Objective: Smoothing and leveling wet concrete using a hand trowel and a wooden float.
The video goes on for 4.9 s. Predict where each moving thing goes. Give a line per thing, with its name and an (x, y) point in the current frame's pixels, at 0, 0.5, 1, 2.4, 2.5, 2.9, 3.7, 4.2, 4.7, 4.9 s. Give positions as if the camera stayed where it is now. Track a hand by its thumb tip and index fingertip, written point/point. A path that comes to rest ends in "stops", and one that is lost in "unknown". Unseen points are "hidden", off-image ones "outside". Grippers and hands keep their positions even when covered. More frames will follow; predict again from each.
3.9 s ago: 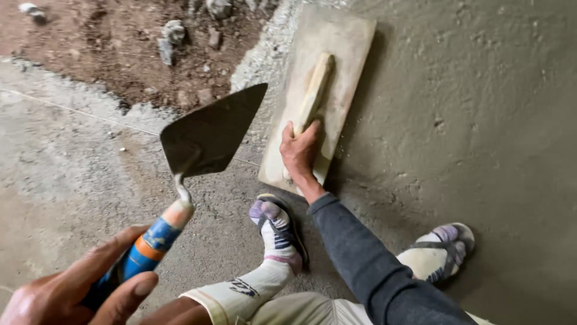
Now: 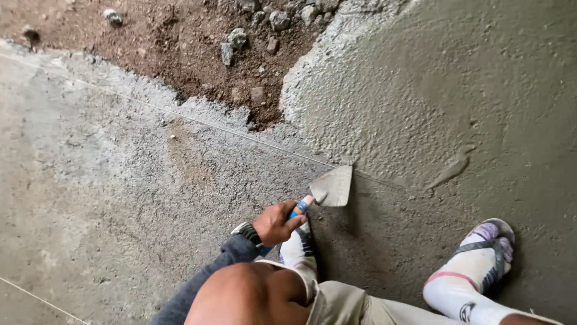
pointed metal trowel with blue handle: (322, 193) (340, 207) (336, 198) (275, 161) (293, 173) (284, 165) (276, 170) (274, 184) (281, 181) (284, 182)
rectangular wooden float: hidden hidden (543, 170) (488, 144) (483, 144) (478, 139) (389, 108) (404, 115) (491, 120) (441, 122)
left hand: (305, 220)/(300, 214) (319, 230)/(316, 225) (318, 228)/(319, 223) (266, 193)/(266, 200) (279, 206)/(275, 211) (275, 198)/(273, 204) (275, 209)/(273, 213) (278, 222)/(269, 222) (283, 220)/(275, 220) (285, 221)/(277, 221)

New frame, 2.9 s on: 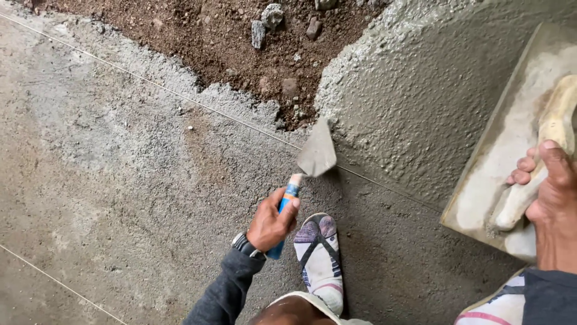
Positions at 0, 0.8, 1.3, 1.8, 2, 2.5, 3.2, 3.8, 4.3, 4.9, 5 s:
pointed metal trowel with blue handle: (309, 165) (298, 168) (293, 181) (301, 178) (304, 179) (291, 182) (295, 184) (294, 185) (292, 182) stops
rectangular wooden float: (527, 149) (425, 107) (442, 116) (545, 129) (486, 127) (389, 151) (403, 132) (469, 119) (465, 103) (516, 51) (512, 49)
left hand: (299, 200)/(295, 205) (295, 209)/(292, 213) (297, 221)/(286, 219) (303, 220)/(293, 218) (304, 221)/(295, 220) (295, 222)/(290, 225) (296, 222)/(291, 226) (297, 224)/(293, 224) (295, 221)/(292, 222) (294, 217)/(291, 221) (294, 217)/(291, 219)
right hand: (546, 144)/(533, 153) (405, 120)/(410, 133) (432, 132)/(432, 132) (521, 149)/(520, 147) (467, 153)/(469, 149) (392, 179)/(404, 174) (412, 166)/(422, 161) (460, 146)/(468, 139) (455, 129)/(450, 134) (533, 21)/(515, 53) (524, 30)/(506, 56)

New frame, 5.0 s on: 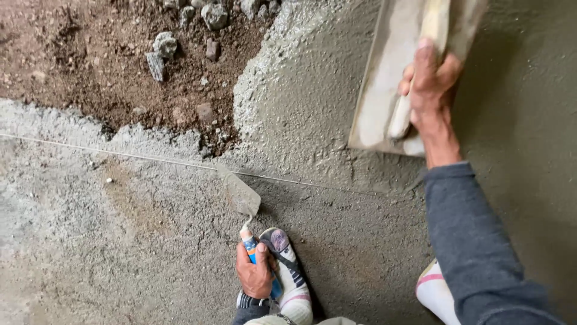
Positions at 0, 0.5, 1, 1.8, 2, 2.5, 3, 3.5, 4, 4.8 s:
pointed metal trowel with blue handle: (248, 207) (243, 206) (249, 202) (248, 210) (253, 205) (255, 204) (249, 210) (253, 211) (265, 208) (252, 219)
rectangular wooden float: (422, 56) (378, 99) (457, 132) (438, 149) (474, 163) (512, 167) (459, 175) (544, 173) (459, 143) (337, 133)
left hand: (260, 246)/(257, 247) (258, 246)/(251, 242) (262, 239)/(262, 244) (263, 245)/(265, 249) (266, 241)/(267, 245) (267, 239)/(269, 245) (262, 244)/(260, 243) (267, 246)/(270, 248) (277, 247)/(274, 248) (265, 257)/(269, 257)
right hand: (429, 40)/(418, 61) (370, 111)/(372, 126) (450, 144)/(446, 151) (426, 164)/(421, 175) (472, 174)/(461, 185) (508, 182)/(491, 187) (450, 190)/(448, 192) (551, 190)/(528, 193) (460, 159)/(448, 165) (331, 146)/(329, 158)

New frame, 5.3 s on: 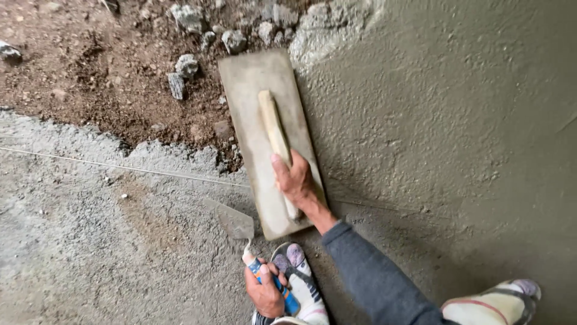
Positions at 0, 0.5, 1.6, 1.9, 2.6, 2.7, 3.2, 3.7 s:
rectangular wooden float: (273, 143) (381, 149) (327, 130) (272, 124) (381, 139) (366, 143) (279, 114) (282, 101)
right hand: (276, 156)/(277, 165) (379, 159)/(380, 165) (325, 143)/(321, 155) (268, 140)/(270, 144) (377, 153)/(380, 161) (363, 156)/(366, 162) (271, 129)/(275, 127) (285, 129)/(288, 129)

